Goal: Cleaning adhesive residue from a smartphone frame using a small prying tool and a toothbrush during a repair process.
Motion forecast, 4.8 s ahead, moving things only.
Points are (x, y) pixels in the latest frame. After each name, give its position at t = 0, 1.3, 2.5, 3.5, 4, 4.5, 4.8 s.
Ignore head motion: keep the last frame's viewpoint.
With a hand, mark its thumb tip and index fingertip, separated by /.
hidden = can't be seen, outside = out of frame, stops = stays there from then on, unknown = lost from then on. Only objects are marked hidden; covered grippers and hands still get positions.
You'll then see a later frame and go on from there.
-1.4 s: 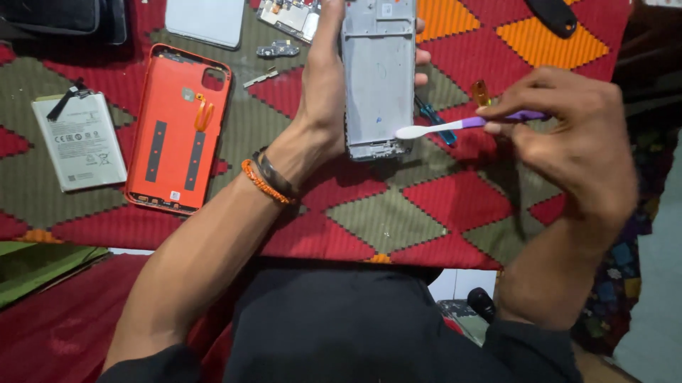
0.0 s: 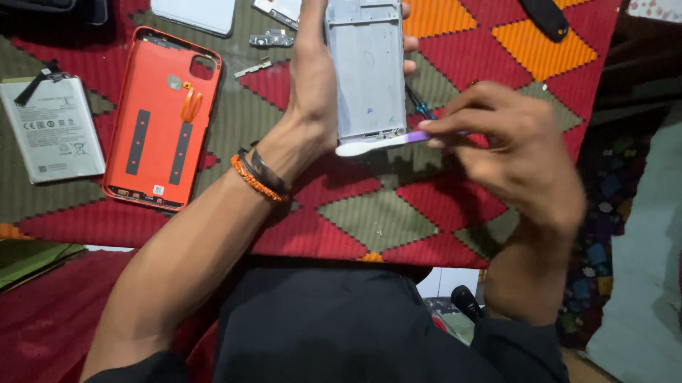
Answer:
silver smartphone frame: (368, 59) (361, 65) (354, 65) (365, 91) (375, 101) (380, 131) (362, 103)
purple and white toothbrush: (418, 136) (422, 129) (448, 128) (422, 137) (458, 129) (421, 143) (411, 147)
left hand: outside/(408, 13) (310, 2)/(395, 29) (302, 3)/(390, 29) (261, 54)/(338, 68) (201, 100)/(250, 103) (113, 135)/(186, 135) (271, 48)/(325, 64)
right hand: (452, 136)/(433, 124) (466, 127)/(437, 114) (479, 133)/(449, 121) (469, 138)/(432, 121) (469, 134)/(465, 113) (437, 146)/(430, 134) (434, 149)/(419, 139)

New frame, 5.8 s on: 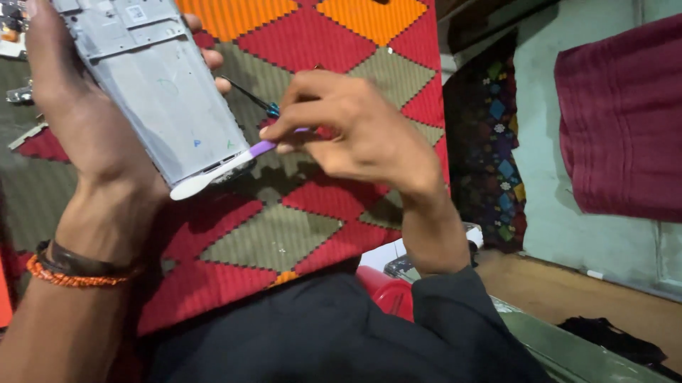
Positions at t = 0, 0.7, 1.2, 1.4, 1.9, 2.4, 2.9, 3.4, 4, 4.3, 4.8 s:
silver smartphone frame: (158, 83) (169, 93) (168, 96) (166, 102) (170, 104) (176, 109) (188, 102) (194, 104) (188, 107) (190, 109) (187, 119)
purple and white toothbrush: (258, 150) (269, 140) (278, 141) (304, 126) (275, 144) (287, 82) (269, 104) (266, 106) (294, 129) (288, 138) (299, 69)
left hand: (33, 11)/(177, 11) (57, 34)/(192, 42) (51, 38)/(192, 48) (41, 43)/(190, 48) (63, 44)/(190, 53) (68, 48)/(203, 57) (85, 50)/(219, 57) (105, 43)/(237, 58) (78, 47)/(223, 53) (78, 45)/(228, 51) (103, 54)/(218, 63)
right hand: (276, 141)/(265, 137) (299, 134)/(272, 129) (308, 132)/(285, 128) (324, 127)/(310, 111) (302, 135)/(280, 130) (299, 77)/(296, 67) (303, 90)/(286, 95) (285, 100)/(274, 97) (329, 115)/(302, 116) (313, 128)/(294, 126) (312, 68)/(312, 57)

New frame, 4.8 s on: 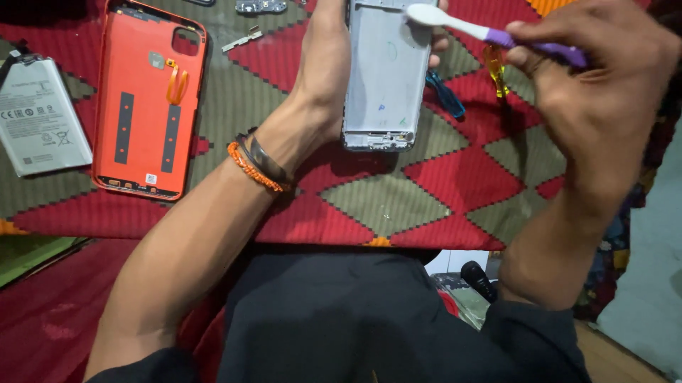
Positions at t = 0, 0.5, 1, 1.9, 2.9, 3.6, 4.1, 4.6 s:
silver smartphone frame: (388, 55) (392, 50) (394, 53) (393, 62) (401, 59) (400, 63) (402, 68) (397, 63)
purple and white toothbrush: (497, 37) (471, 87) (495, 33) (450, 32) (475, 35) (483, 41) (470, 36) (494, 37)
left hand: outside/(442, 6) outside/(443, 6) outside/(438, 17) outside/(434, 19) outside/(442, 12) outside/(453, 23) outside/(441, 22) outside/(450, 25)
right hand: (511, 40)/(520, 27) (505, 83)/(488, 76) (519, 29)/(516, 22) (492, 38)/(467, 21) (478, 36)/(495, 25) (488, 41)/(504, 30) (476, 32)/(487, 26) (496, 29)/(518, 23)

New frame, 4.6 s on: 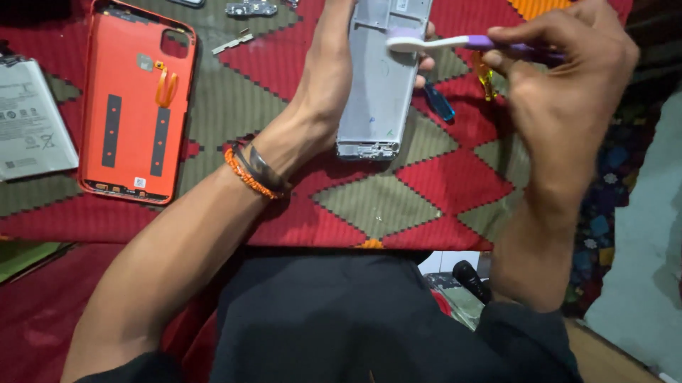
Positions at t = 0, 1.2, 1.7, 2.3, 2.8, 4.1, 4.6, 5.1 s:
purple and white toothbrush: (477, 43) (446, 44) (454, 40) (438, 76) (428, 118) (469, 133) (470, 116) (493, 57)
left hand: outside/(433, 31) outside/(429, 37) outside/(425, 39) outside/(438, 19) outside/(430, 17) outside/(423, 21) outside/(427, 33) outside/(419, 37)
right hand: (480, 35)/(500, 29) (459, 41)/(463, 33) (459, 41)/(467, 27) (456, 74)/(455, 62) (466, 111)/(441, 107) (482, 145)/(474, 120) (479, 123)/(482, 106) (503, 58)/(512, 41)

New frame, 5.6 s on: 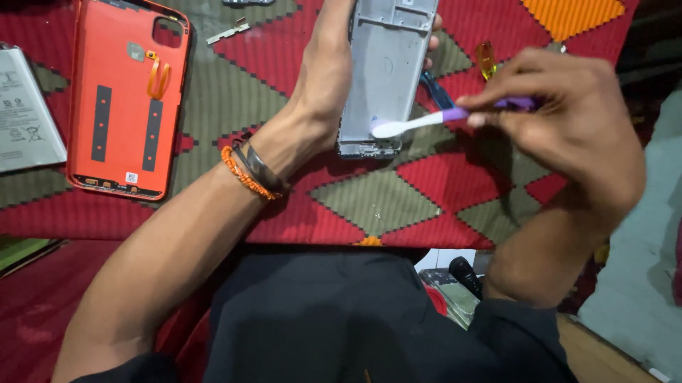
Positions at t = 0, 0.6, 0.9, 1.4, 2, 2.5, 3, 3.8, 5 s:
purple and white toothbrush: (454, 114) (428, 120) (428, 119) (444, 79) (371, 371) (509, 18) (467, 32) (449, 8) (482, 2)
left hand: outside/(438, 21) outside/(436, 26) outside/(434, 27) outside/(434, 22) outside outside outside/(427, 5) outside/(436, 8) outside/(441, 11)
right hand: (476, 113)/(464, 101) (454, 121)/(435, 109) (447, 124)/(436, 107) (465, 91)/(459, 71) (405, 303)/(413, 260) (503, 24)/outside (467, 38)/(479, 23) (449, 11)/outside outside

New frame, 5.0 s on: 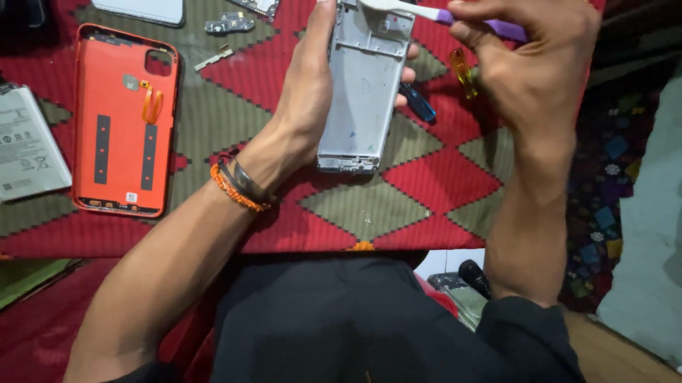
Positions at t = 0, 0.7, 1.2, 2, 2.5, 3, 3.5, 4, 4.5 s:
purple and white toothbrush: (444, 16) (426, 50) (447, 54) (466, 33) (428, 43) (448, 26) (433, 24) (438, 25) (465, 31)
left hand: (326, 0)/(404, 27) (318, 0)/(395, 30) (320, 0)/(397, 29) outside/(397, 26) (330, 5)/(397, 37) (323, 11)/(395, 32) (332, 10)/(404, 42) (333, 8)/(402, 40) (325, 12)/(401, 37)
right hand: (464, 11)/(458, 5) (426, 51)/(435, 41) (442, 59)/(452, 48) (472, 29)/(475, 22) (429, 46)/(436, 35) (461, 24)/(456, 17) (437, 21)/(442, 15) (461, 25)/(446, 16) (472, 32)/(475, 24)

